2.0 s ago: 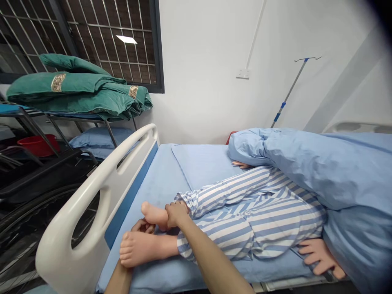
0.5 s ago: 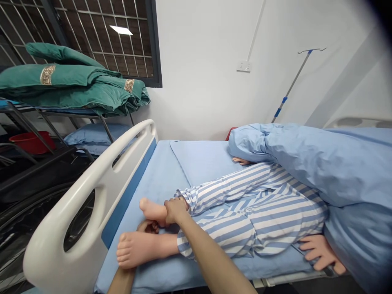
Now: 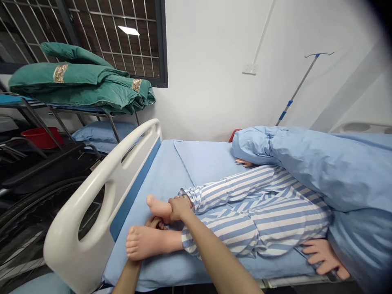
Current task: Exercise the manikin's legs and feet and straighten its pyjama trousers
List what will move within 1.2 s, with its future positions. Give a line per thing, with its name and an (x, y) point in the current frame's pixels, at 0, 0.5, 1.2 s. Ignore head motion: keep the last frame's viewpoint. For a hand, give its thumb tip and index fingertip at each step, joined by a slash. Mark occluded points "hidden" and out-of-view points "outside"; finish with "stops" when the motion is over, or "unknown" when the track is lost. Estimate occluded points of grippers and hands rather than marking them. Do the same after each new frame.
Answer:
manikin's leg with bare foot: (161, 209) (161, 205) (161, 198)
right hand: (170, 221)/(171, 205) (169, 218)/(171, 203) (173, 205)/(174, 192)

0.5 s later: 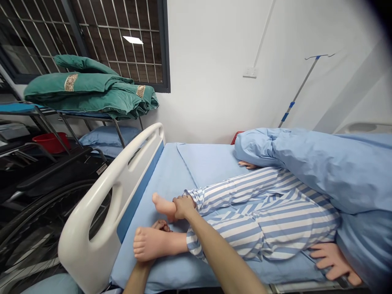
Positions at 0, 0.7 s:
right hand: (174, 220)/(175, 205) (177, 208)/(179, 195)

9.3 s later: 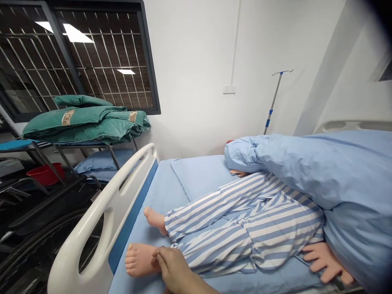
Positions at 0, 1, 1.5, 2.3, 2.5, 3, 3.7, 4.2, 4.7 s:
blue and white striped pyjama trousers: (254, 222) (256, 225) (254, 220) (250, 219) (247, 215) (247, 217) stops
right hand: (159, 259)/(152, 260) (200, 236)/(202, 238) (200, 236)/(202, 237) (183, 212)/(188, 219) (183, 189)/(188, 196) (189, 193)/(194, 195) (194, 185)/(194, 194) (202, 181)/(204, 189) (212, 180)/(215, 188)

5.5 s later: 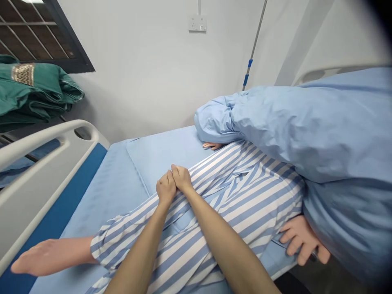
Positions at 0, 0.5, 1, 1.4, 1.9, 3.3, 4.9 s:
blue and white striped pyjama trousers: (219, 207) (214, 208) (219, 207) (220, 207) (222, 201) (223, 207) (215, 215)
left hand: (167, 172)/(173, 179) (170, 172)/(175, 181) (172, 173)/(175, 183) (177, 172)/(178, 182) (190, 152)/(194, 159) (193, 163)/(194, 170) (129, 203)/(132, 204)
right hand: (173, 165)/(173, 176) (176, 163)/(177, 172) (184, 154)/(185, 163) (191, 154)/(192, 165) (196, 150)/(196, 160) (209, 152)/(211, 157) (128, 197)/(134, 204)

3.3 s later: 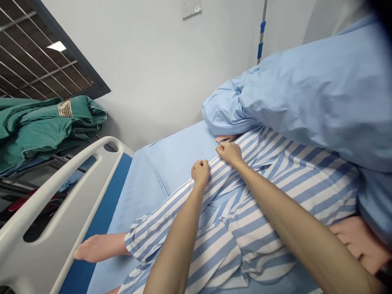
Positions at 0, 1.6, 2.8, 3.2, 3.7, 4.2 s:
blue and white striped pyjama trousers: (242, 206) (231, 216) (238, 211) (235, 213) (236, 212) (238, 209)
left hand: (204, 161)/(206, 168) (150, 204)/(153, 204) (154, 197)/(160, 201) (152, 197)/(160, 201) (157, 196)/(161, 203) (159, 180)/(164, 187)
right hand: (220, 147)/(223, 151) (148, 199)/(153, 205) (155, 185)/(157, 194) (151, 182)/(157, 188) (163, 185)/(166, 190) (167, 178)/(166, 187)

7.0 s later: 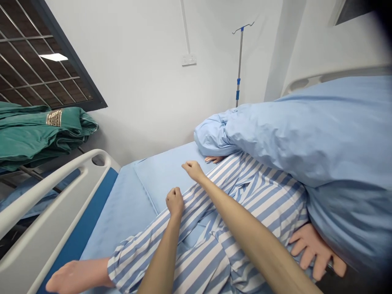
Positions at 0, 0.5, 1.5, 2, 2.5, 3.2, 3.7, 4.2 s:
left hand: (176, 190)/(178, 198) (177, 190)/(178, 198) (192, 178)/(196, 184) (193, 179)/(194, 186) (192, 180)/(192, 187) (139, 222)/(136, 236) (139, 227)/(140, 237) (136, 225)/(142, 229)
right hand: (183, 167)/(188, 172) (191, 178)/(194, 182) (195, 172)/(198, 177) (205, 164)/(209, 168) unknown

